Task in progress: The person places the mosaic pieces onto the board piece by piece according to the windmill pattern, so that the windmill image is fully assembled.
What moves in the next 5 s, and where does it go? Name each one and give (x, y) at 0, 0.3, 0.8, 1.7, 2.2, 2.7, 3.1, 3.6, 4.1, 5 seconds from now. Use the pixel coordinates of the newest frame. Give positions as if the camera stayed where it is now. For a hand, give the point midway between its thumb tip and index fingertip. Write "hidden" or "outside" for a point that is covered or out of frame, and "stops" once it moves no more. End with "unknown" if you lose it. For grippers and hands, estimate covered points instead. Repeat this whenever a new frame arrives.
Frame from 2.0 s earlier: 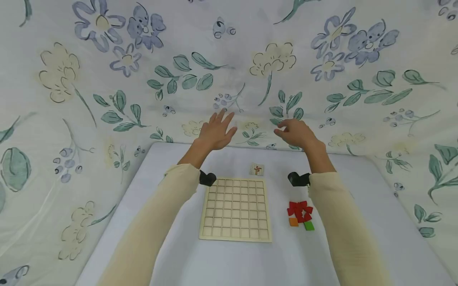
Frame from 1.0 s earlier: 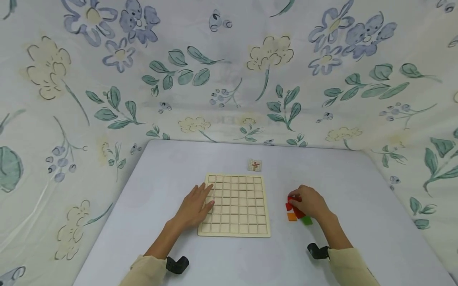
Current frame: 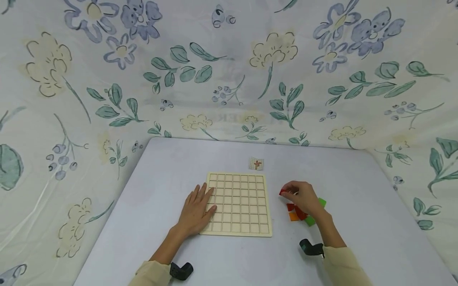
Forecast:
red quarter-circle mosaic piece: (283, 192) (275, 188) (258, 186) (240, 179) (239, 178) (235, 179) stops
left hand: (209, 197) (204, 194) (200, 194) unknown
right hand: (277, 193) (269, 188) (254, 186) (234, 179) (234, 175) (231, 177) (229, 181) (231, 183) (233, 183) (282, 190)

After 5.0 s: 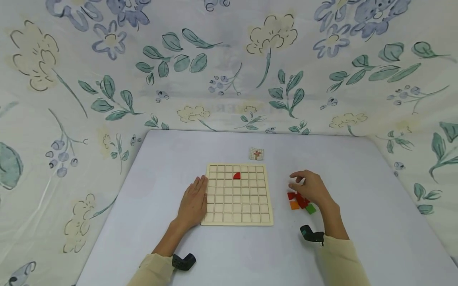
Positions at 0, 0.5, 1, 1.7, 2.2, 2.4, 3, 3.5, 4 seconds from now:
red quarter-circle mosaic piece: (291, 196) (291, 196) (291, 195) (283, 199) (282, 197) (281, 192) (263, 182) (253, 178) (242, 180)
right hand: (285, 183) (289, 196) (288, 197) (283, 197) (277, 200) (274, 194) (259, 184) (246, 179) (237, 181)

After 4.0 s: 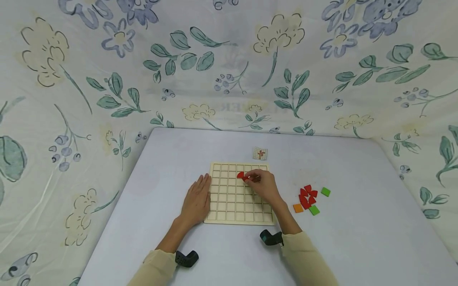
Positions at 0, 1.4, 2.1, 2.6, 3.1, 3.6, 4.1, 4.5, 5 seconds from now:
right hand: (241, 179) (235, 180) (236, 180) (247, 176) (270, 175) (296, 180) (307, 186) (305, 187) (302, 186)

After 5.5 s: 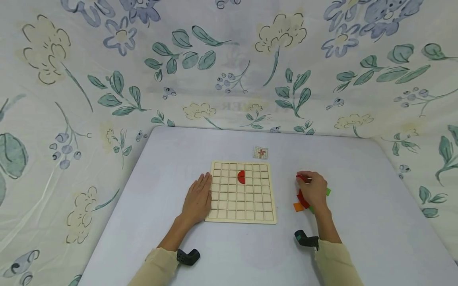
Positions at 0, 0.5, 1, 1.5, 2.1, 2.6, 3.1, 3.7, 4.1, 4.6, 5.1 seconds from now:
red quarter-circle mosaic piece: (300, 176) (289, 176) (276, 172) (259, 176) (250, 181) stops
right hand: (294, 176) (284, 174) (272, 171) (255, 172) (248, 177) (245, 179) (245, 180) (248, 179) (253, 179) (267, 181) (277, 183)

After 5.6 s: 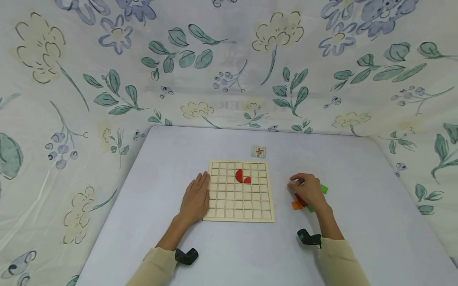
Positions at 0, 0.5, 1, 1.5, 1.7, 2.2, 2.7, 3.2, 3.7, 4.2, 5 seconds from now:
red quarter-circle mosaic piece: (299, 191) (299, 191) (299, 191) (299, 192) (299, 192) (299, 191) (297, 187) (291, 185) (281, 180) (275, 176) (262, 177)
right hand: (286, 183) (293, 182) (295, 188) (296, 190) (295, 191) (295, 191) (293, 188) (287, 184) (278, 180) (269, 176) (257, 177)

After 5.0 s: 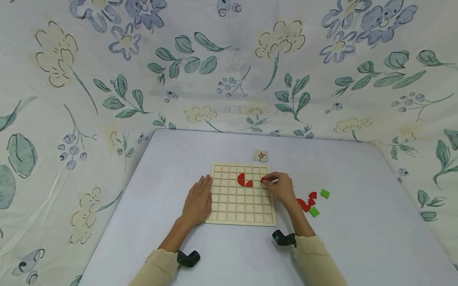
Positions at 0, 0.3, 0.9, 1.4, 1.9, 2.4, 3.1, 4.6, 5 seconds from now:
right hand: (259, 180) (257, 181) (254, 181) (253, 183) (253, 183) (258, 181) (273, 181) (303, 190) (306, 193)

